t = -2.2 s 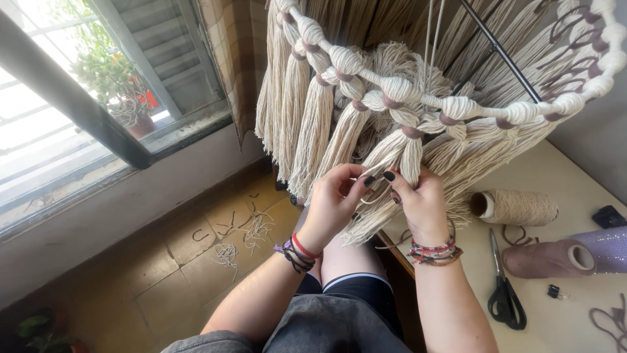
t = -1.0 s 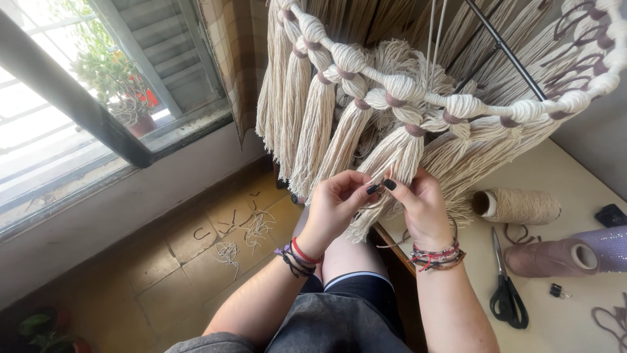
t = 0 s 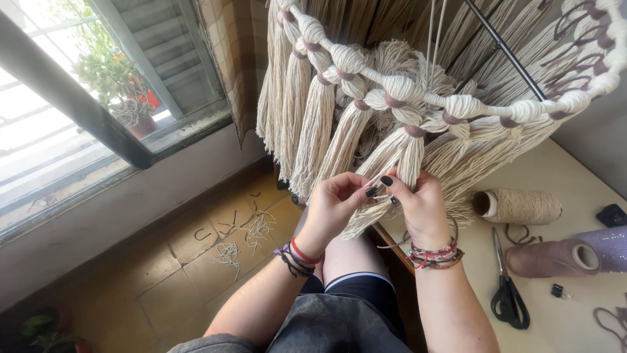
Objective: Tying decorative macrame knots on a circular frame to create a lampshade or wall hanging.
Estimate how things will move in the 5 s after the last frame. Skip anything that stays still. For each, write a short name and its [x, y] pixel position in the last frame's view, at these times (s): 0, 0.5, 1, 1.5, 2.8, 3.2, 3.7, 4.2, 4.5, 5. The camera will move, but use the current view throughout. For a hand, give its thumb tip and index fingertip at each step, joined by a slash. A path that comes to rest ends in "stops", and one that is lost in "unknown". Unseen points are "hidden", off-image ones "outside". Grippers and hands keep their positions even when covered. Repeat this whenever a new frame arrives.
left hand: [378, 189]/[375, 186] [376, 191]/[374, 188] [380, 191]/[378, 190] [384, 199]/[386, 190] [388, 173]/[389, 165] [406, 172]/[404, 166] [391, 164]/[391, 153] [391, 177]/[393, 170] [391, 169]/[393, 163] [377, 174]/[380, 168]
right hand: [382, 174]/[386, 180] [376, 175]/[378, 179] [378, 175]/[380, 180] [390, 185]/[386, 189] [419, 167]/[415, 170] [412, 172]/[407, 174] [402, 164]/[401, 169] [396, 176]/[399, 169] [389, 178]/[393, 176] [397, 170]/[401, 180]

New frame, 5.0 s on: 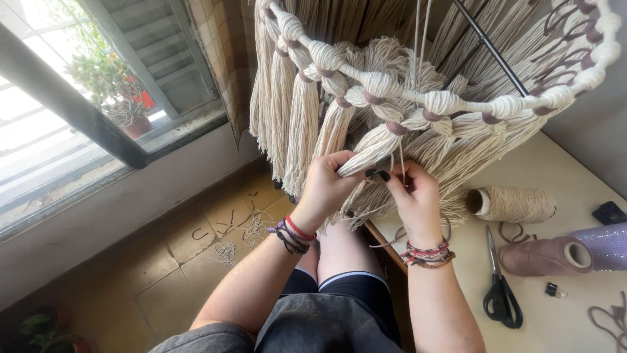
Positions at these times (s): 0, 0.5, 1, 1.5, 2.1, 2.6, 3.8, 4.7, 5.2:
left hand: [364, 172]/[367, 167] [375, 193]/[378, 180] [368, 181]/[368, 172] [372, 168]/[370, 158] [372, 165]/[369, 155] [374, 180]/[371, 168] [362, 178]/[361, 175] [358, 184]/[359, 181] [359, 190]/[356, 188]
right hand: [384, 168]/[388, 178] [364, 214]/[362, 214] [381, 158]/[395, 157] [392, 161]/[393, 164] [385, 167]/[387, 166] [379, 163]/[384, 168] [380, 167]/[385, 169] [375, 172]/[379, 174] [370, 174]/[370, 181]

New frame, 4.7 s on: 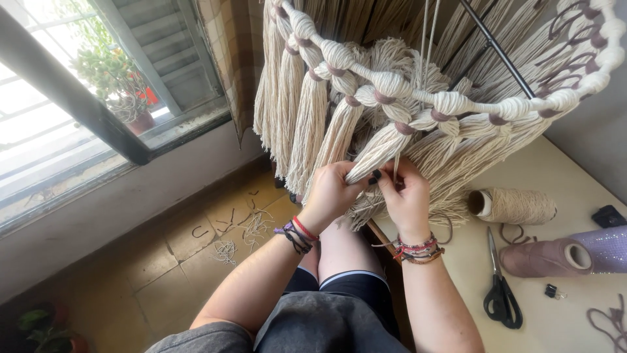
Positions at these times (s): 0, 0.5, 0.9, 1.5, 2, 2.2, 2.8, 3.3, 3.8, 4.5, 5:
left hand: [363, 183]/[364, 179] [364, 188]/[360, 187] [383, 208]/[383, 205] [383, 232]/[387, 225] [390, 159]/[394, 150] [399, 148]/[392, 147] [395, 172]/[405, 167] [384, 162]/[394, 163] [374, 179]/[403, 157] [389, 151]/[392, 140] [380, 156]/[380, 147]
right hand: [380, 170]/[384, 172] [375, 173]/[375, 179] [355, 225]/[355, 223] [413, 194]/[396, 171] [414, 166]/[424, 159] [428, 173]/[436, 161] [436, 163]/[424, 180] [409, 162]/[403, 168] [414, 166]/[407, 174] [385, 161]/[374, 162] [388, 153]/[377, 168]

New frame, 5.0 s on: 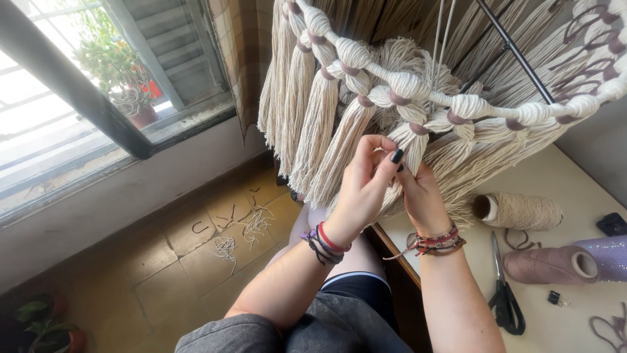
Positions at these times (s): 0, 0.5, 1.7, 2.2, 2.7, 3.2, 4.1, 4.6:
left hand: [390, 157]/[390, 148] [385, 152]/[392, 159] [377, 219]/[387, 208] [392, 172]/[401, 156] [404, 150]/[402, 146] [390, 164]/[386, 162] [378, 162]/[386, 163] [362, 197]/[369, 199]
right hand: [397, 154]/[385, 169] [403, 162]/[395, 177] [425, 175]/[413, 186] [424, 178]/[411, 184] [422, 179]/[411, 185] [405, 168]/[398, 172] [410, 161]/[399, 173] [402, 177]/[391, 189]

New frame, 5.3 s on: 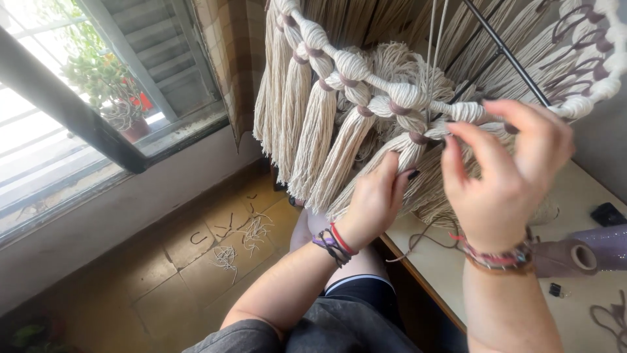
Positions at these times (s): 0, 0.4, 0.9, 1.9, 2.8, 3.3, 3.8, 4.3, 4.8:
left hand: [407, 174]/[397, 172] [410, 176]/[400, 174] [412, 176]/[401, 175] [399, 198]/[399, 202] [384, 193]/[378, 172] [382, 161]/[405, 158] [402, 154]/[420, 153] [398, 152]/[413, 166] [397, 157]/[406, 156]
right hand: [455, 126]/[454, 125] [444, 120]/[432, 130] [444, 116]/[434, 129] [445, 119]/[436, 130] [433, 185]/[427, 177] [457, 162]/[467, 145] [440, 116]/[434, 127] [445, 120]/[439, 131] [431, 137]/[441, 131]

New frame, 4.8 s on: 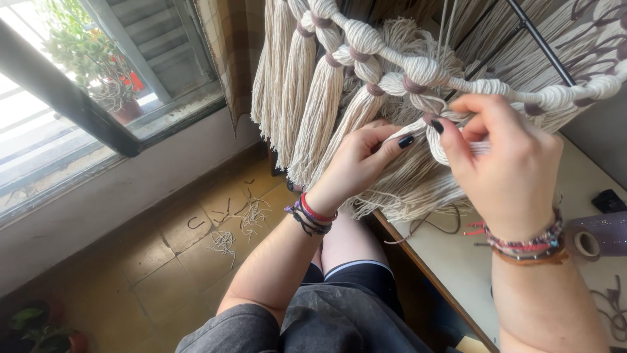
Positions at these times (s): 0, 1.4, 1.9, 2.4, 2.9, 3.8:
left hand: [407, 139]/[416, 138] [396, 152]/[391, 155] [396, 155]/[391, 155] [385, 169]/[386, 137] [430, 128]/[420, 118] [441, 137]/[428, 99]
right hand: [445, 117]/[456, 111] [408, 154]/[405, 168] [383, 129]/[382, 129] [370, 210]/[380, 191] [482, 144]/[486, 138] [453, 83]/[472, 82]

